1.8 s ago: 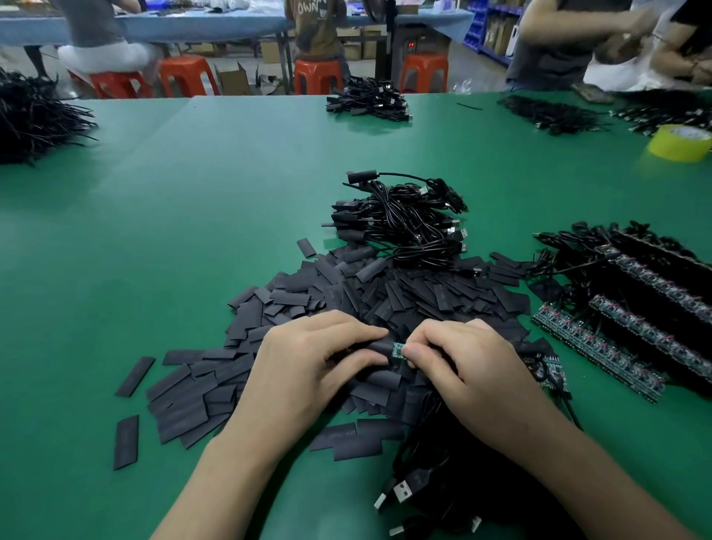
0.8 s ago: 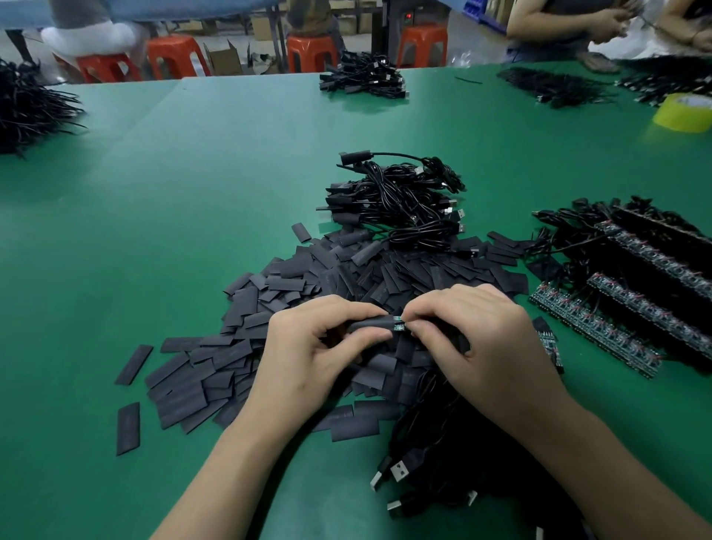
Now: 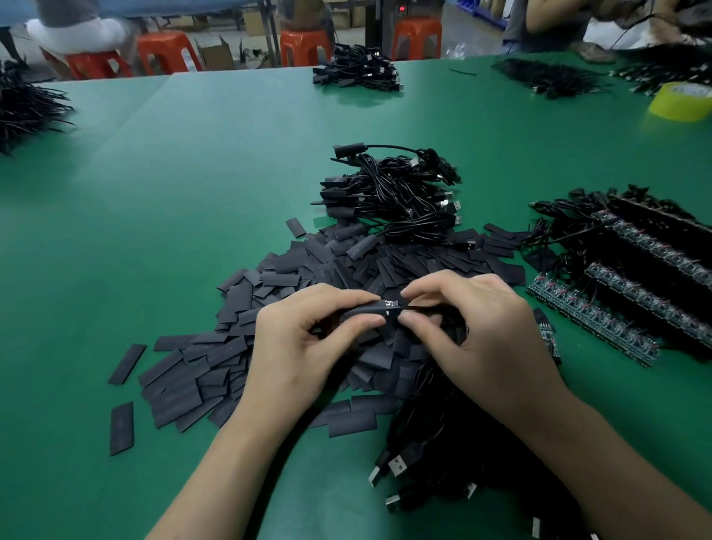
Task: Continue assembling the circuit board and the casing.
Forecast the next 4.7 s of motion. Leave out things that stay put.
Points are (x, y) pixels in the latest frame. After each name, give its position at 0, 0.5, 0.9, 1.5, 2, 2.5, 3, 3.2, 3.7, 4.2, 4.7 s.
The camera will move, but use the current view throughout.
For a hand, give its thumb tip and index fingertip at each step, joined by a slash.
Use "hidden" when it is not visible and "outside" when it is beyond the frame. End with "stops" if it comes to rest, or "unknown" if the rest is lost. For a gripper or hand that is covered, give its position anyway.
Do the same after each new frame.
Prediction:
USB cable with small circuit board: (393, 306) (391, 308) (401, 303) (400, 307) (443, 255) (364, 111) hidden hidden hidden hidden hidden
black sleeve casing: (366, 311) (371, 309) (376, 296) (377, 294) (415, 245) (347, 113) hidden hidden hidden hidden hidden
circuit board strip with USB cables: (547, 340) (547, 340) (547, 340) (547, 340) (547, 340) (547, 340) (547, 340) (501, 334) (518, 322) (499, 297) (549, 321)
USB cable with small circuit board: hidden hidden hidden hidden hidden hidden hidden hidden hidden (465, 285) (425, 260)
left hand: (376, 314)/(377, 296) (375, 314)/(371, 295) (363, 299)/(350, 278) (366, 301)/(358, 284) (374, 299)/(369, 272) (384, 309)/(388, 295) (386, 308)/(394, 301) (392, 314)/(395, 304) (492, 315)/(481, 306) (473, 283)/(468, 292) (437, 264)/(439, 270)
right hand: (406, 310)/(411, 299) (403, 311)/(400, 312) (408, 303)/(406, 316) (404, 305)/(408, 319) (445, 264)/(438, 280) (354, 101)/(359, 110) (444, 214)/(448, 217) (471, 330)/(492, 313) (490, 319)/(503, 303) (484, 288)/(483, 294) (512, 316)/(517, 320)

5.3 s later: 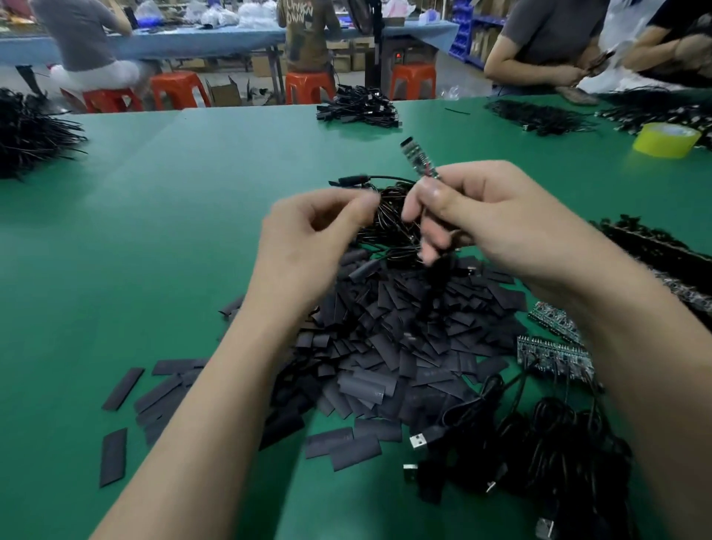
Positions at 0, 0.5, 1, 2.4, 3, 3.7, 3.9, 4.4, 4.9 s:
USB cable with small circuit board: (419, 159) (438, 228) (443, 243) (438, 240) (435, 240) (433, 242) (433, 241) (433, 230) (440, 238)
black sleeve casing: hidden hidden hidden (395, 239) (400, 242) (402, 244) (402, 244) (402, 230) (413, 240)
left hand: (369, 202)/(375, 206) (370, 267)/(362, 258) (376, 291)/(369, 277) (400, 252)/(394, 236) (402, 254)/(396, 241) (409, 259)/(407, 244) (410, 258)/(411, 238) (412, 242)/(409, 223) (421, 259)/(426, 234)
right hand: (417, 188)/(406, 227) (442, 235)/(453, 275) (447, 243)/(454, 284) (449, 222)/(475, 275) (443, 221)/(481, 270) (436, 225)/(470, 274) (437, 225)/(469, 272) (438, 216)/(468, 268) (435, 221)/(462, 273)

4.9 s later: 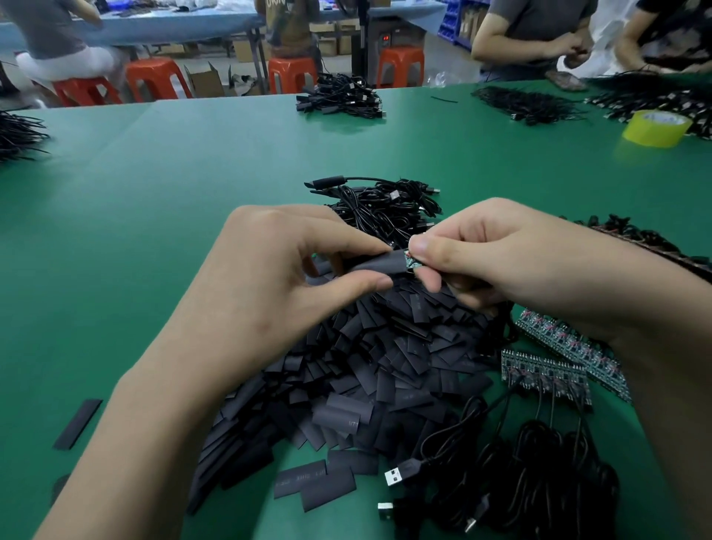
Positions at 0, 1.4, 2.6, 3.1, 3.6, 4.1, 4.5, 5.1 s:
USB cable with small circuit board: (411, 261) (403, 250) (394, 233) (403, 233) (411, 218) (394, 222) (363, 223) hidden
black sleeve casing: (380, 264) (371, 252) (356, 233) (367, 232) (381, 194) (366, 192) (320, 177) hidden
left hand: (390, 285)/(395, 257) (393, 257)/(389, 230) (380, 236)/(374, 209) (391, 236)/(376, 199) (392, 212)/(352, 164) (367, 214)/(339, 167) (333, 199)/(298, 146) (360, 281)/(347, 253)
right hand: (405, 241)/(436, 299) (402, 241)/(407, 274) (412, 232)/(411, 260) (404, 235)/(413, 267) (413, 221)/(417, 249) (404, 228)/(399, 250) (388, 253)/(386, 268) (388, 152)/(387, 154)

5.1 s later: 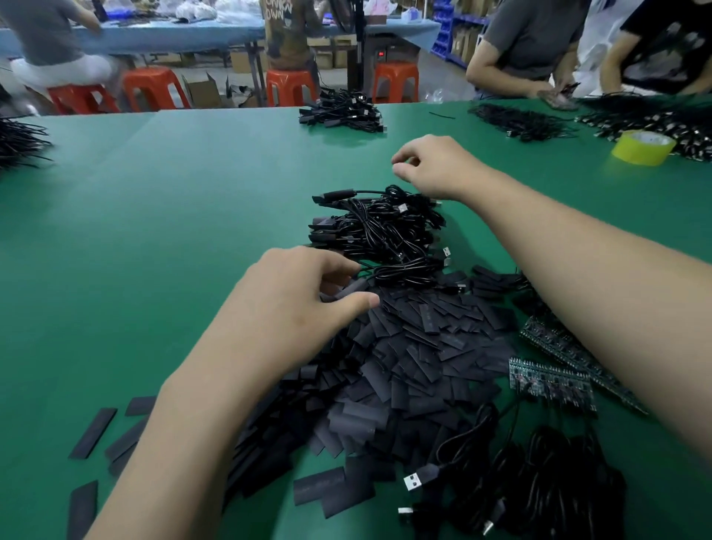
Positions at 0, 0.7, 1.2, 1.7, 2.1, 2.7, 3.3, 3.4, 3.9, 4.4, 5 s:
circuit board strip with USB cables: (551, 384) (555, 394) (575, 345) (509, 293) (505, 300) (687, 282) (540, 331) (511, 339) stops
USB cable with small circuit board: hidden hidden hidden hidden (434, 260) (350, 186) (351, 214) (381, 222) (436, 198) (420, 258) (411, 228)
left hand: (379, 292)/(363, 264) (428, 345)/(410, 307) (478, 375)/(463, 358) (447, 236)/(431, 268) (438, 263)/(438, 263) (356, 187)/(358, 195) (357, 221)/(351, 220) (389, 227)/(380, 230) (337, 285)/(353, 274) (332, 325)/(330, 321) (381, 291)/(388, 286)
right hand: (397, 168)/(395, 169) (513, 384)/(533, 364) (523, 294)/(498, 260) (464, 244)/(454, 256) (456, 260)/(454, 273) (677, 213)/(637, 238) (513, 327)/(519, 307) (473, 306)/(466, 285) (436, 230)/(450, 290) (425, 267)/(419, 315) (407, 275)/(424, 299)

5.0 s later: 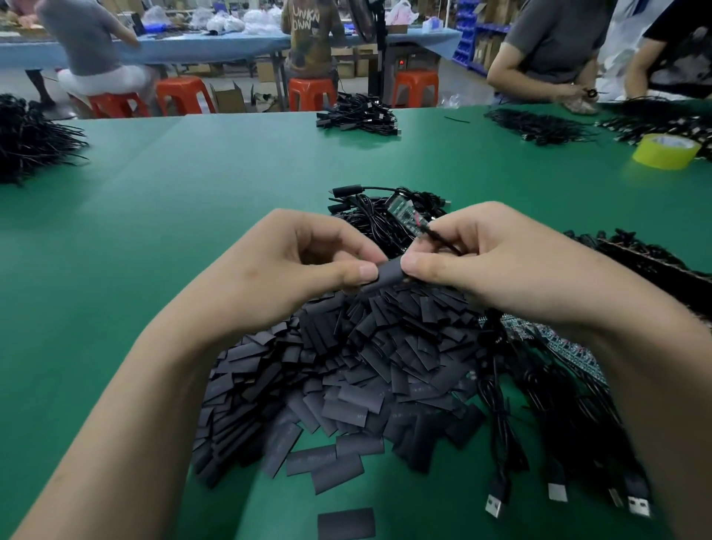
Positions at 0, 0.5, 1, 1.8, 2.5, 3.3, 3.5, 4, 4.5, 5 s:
USB cable with small circuit board: (406, 214) (451, 181) (440, 233) (445, 238) (432, 230) (433, 245) (423, 256) (433, 244) (426, 239) (422, 233)
black sleeve casing: (386, 273) (392, 240) (397, 231) (398, 239) (394, 233) (400, 248) (390, 258) (406, 245) (397, 239) (390, 231)
left hand: (376, 272)/(382, 268) (405, 260)/(409, 233) (408, 254)/(414, 217) (408, 259)/(415, 225) (411, 253)/(414, 222) (414, 260)/(411, 236) (415, 271)/(415, 245) (422, 255)/(420, 229) (411, 251)/(410, 224) (404, 240)/(402, 213)
right hand: (401, 258)/(418, 283) (460, 173)/(437, 249) (454, 213)/(496, 285) (448, 222)/(508, 280) (439, 218)/(470, 279) (430, 228)/(465, 291) (418, 235)/(448, 298) (430, 227)/(438, 290) (416, 248)/(429, 272) (430, 237)/(438, 255)

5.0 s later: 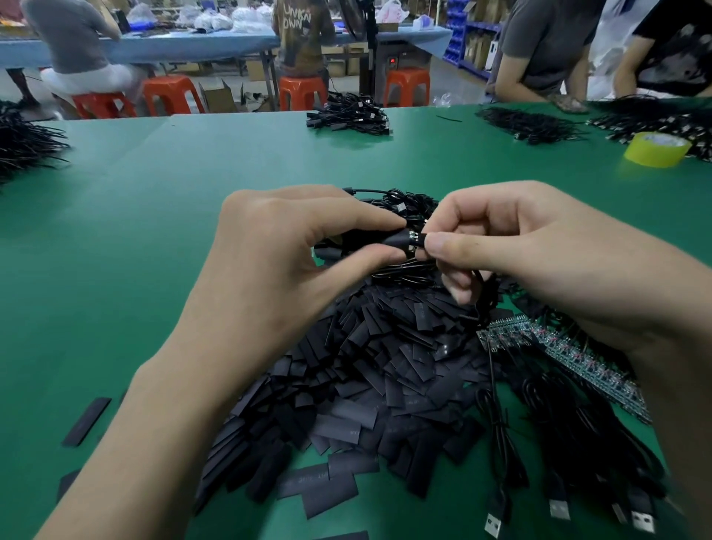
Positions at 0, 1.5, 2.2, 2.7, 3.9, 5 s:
circuit board strip with USB cables: (507, 333) (507, 333) (507, 333) (507, 333) (422, 261) (454, 279)
USB cable with small circuit board: (415, 242) (393, 212) (409, 179) hidden hidden hidden
black sleeve casing: (380, 241) (363, 171) (361, 197) hidden hidden hidden
left hand: (396, 249)/(393, 221) (336, 166)/(332, 160) (345, 249)/(347, 289) (375, 303)/(377, 315) (396, 256)/(393, 259) (397, 254)/(416, 259)
right hand: (424, 246)/(432, 266) (405, 273)/(391, 280) (437, 154)/(434, 172) (447, 273)/(448, 275) (409, 246)/(411, 264) (436, 268)/(446, 282)

